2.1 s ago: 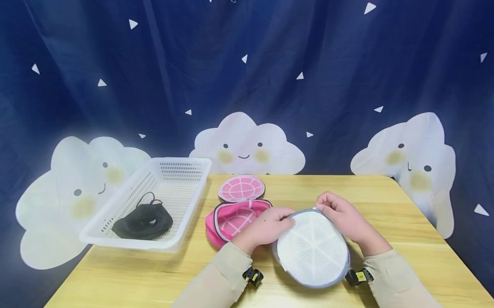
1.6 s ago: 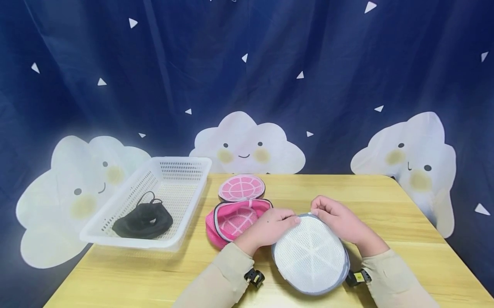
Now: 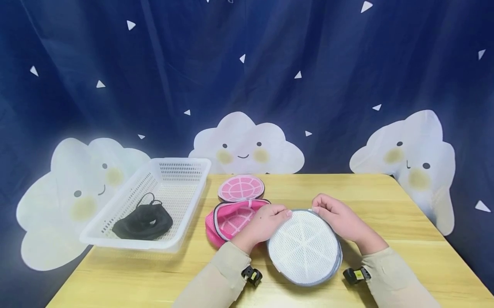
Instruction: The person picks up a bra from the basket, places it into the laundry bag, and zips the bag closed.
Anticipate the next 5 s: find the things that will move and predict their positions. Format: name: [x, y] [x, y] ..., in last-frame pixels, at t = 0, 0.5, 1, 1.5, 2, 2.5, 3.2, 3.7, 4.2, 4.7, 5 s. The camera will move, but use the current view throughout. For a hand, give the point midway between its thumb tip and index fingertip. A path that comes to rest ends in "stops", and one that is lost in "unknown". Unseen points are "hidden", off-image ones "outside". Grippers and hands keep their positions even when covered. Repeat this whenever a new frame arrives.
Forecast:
white mesh laundry bag with gray trim: [305, 247] [301, 241] [300, 236] [307, 245] [304, 255] [301, 255] [298, 248] [296, 243] [296, 237] [297, 239] [299, 241]
left hand: [291, 217] [285, 212] [286, 207] [295, 219] [296, 224] [293, 224] [290, 217] [287, 213] [284, 208] [288, 208] [291, 210]

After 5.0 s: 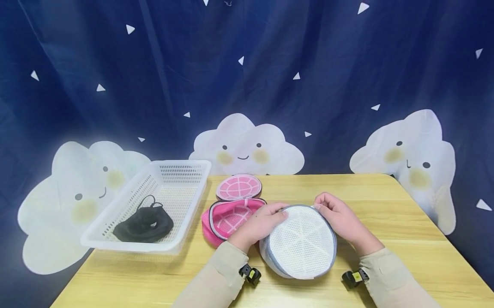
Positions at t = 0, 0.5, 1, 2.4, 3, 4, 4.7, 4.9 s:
left hand: [291, 211] [288, 218] [287, 216] [284, 213] [287, 215] [285, 211] [284, 212] [290, 223]

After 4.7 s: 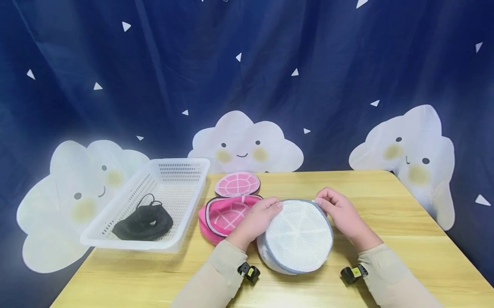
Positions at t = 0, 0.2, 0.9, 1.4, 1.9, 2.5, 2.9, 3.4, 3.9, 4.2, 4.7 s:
white mesh laundry bag with gray trim: [296, 237] [305, 241] [298, 257] [296, 250] [295, 250] [294, 240] [297, 234] [305, 253] [296, 263] [296, 256] [294, 247]
left hand: [283, 209] [289, 220] [295, 222] [289, 218] [288, 217] [282, 206] [282, 206] [294, 215] [294, 220] [288, 213] [281, 206]
right hand: [316, 201] [316, 201] [304, 215] [308, 211] [307, 211] [314, 203] [320, 197] [310, 207] [300, 219] [303, 212] [307, 207]

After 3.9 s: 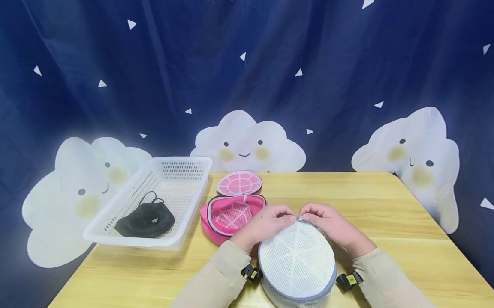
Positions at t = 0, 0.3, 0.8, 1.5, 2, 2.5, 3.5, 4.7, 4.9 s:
white mesh laundry bag with gray trim: [297, 264] [297, 256] [295, 248] [294, 241] [302, 234] [294, 212] [322, 207] [321, 203] [321, 203]
left hand: [296, 221] [289, 213] [282, 206] [278, 202] [282, 207] [269, 192] [303, 214] [242, 192] [213, 178]
right hand: [301, 219] [305, 212] [309, 207] [312, 205] [322, 196] [327, 185] [347, 190] [284, 191] [275, 195]

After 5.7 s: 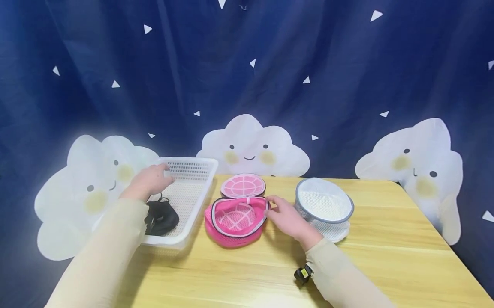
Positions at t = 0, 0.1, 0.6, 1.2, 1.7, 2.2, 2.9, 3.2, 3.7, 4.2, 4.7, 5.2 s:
pink mesh laundry bag: [237, 217] [237, 218] [236, 217] [236, 215] [237, 215] [239, 215] [239, 217] [242, 221] [245, 226] [251, 224] [253, 222] [251, 217]
black bra: [161, 218] [161, 218] [161, 218] [168, 212] [174, 207] [179, 203] [226, 168] [242, 172] [250, 197] [253, 201] [255, 201] [252, 198]
left hand: [168, 173] [167, 176] [163, 197] [159, 211] unknown
right hand: [264, 206] [263, 207] [263, 211] [259, 218] [260, 221] [262, 223] [261, 219] [262, 213] [266, 211] [270, 208] [271, 206] [276, 201]

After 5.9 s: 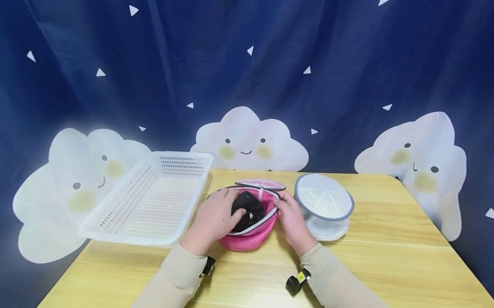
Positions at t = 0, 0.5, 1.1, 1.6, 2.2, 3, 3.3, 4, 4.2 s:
pink mesh laundry bag: [250, 224] [247, 221] [248, 222] [251, 225] [250, 228] [249, 234] stops
left hand: [240, 201] [220, 195] [223, 195] [233, 192] [235, 188] [230, 187] [235, 187] [234, 197] [234, 198]

